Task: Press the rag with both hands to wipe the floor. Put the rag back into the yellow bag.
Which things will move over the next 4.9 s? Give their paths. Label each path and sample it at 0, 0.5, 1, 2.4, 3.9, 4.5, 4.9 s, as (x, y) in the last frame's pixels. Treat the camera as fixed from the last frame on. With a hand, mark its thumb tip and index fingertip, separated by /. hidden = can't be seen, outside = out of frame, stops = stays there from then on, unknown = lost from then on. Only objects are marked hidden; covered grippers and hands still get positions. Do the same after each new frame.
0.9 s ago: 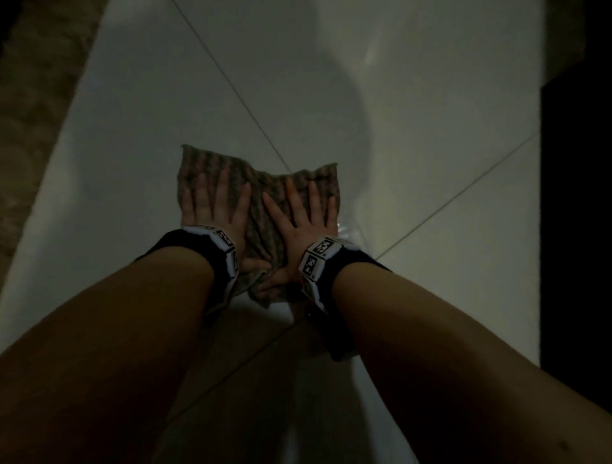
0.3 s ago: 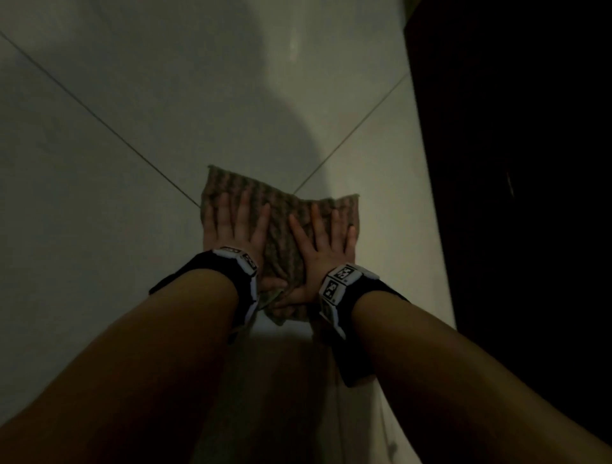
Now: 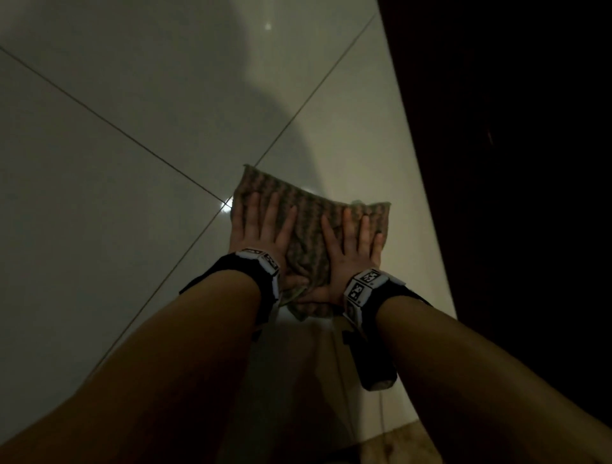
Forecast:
brown striped rag: (308, 239) (317, 281) (318, 273) hidden hidden hidden hidden
left hand: (311, 273)/(291, 201) (285, 298)/(286, 245) (285, 281)/(291, 268) unknown
right hand: (297, 294)/(323, 216) (343, 297)/(356, 254) (323, 305)/(332, 275) unknown

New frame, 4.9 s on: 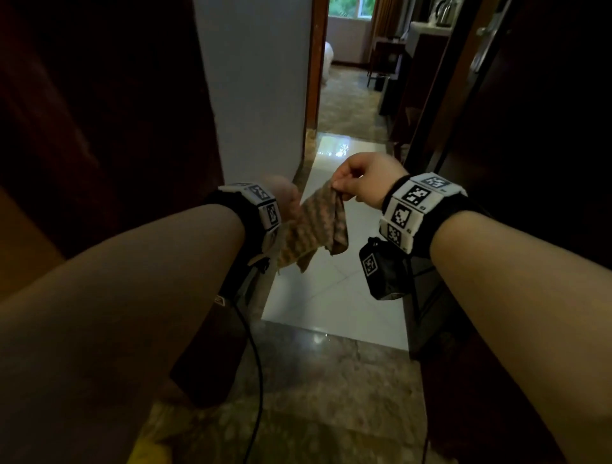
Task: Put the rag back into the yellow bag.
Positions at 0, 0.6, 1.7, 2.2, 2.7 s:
brown striped rag: (316, 225) (140, 416) outside outside outside
left hand: (298, 206)/(292, 205) (99, 384)/(107, 366) unknown
right hand: (334, 182)/(331, 181) (166, 358)/(154, 374) outside outside outside/(123, 459)

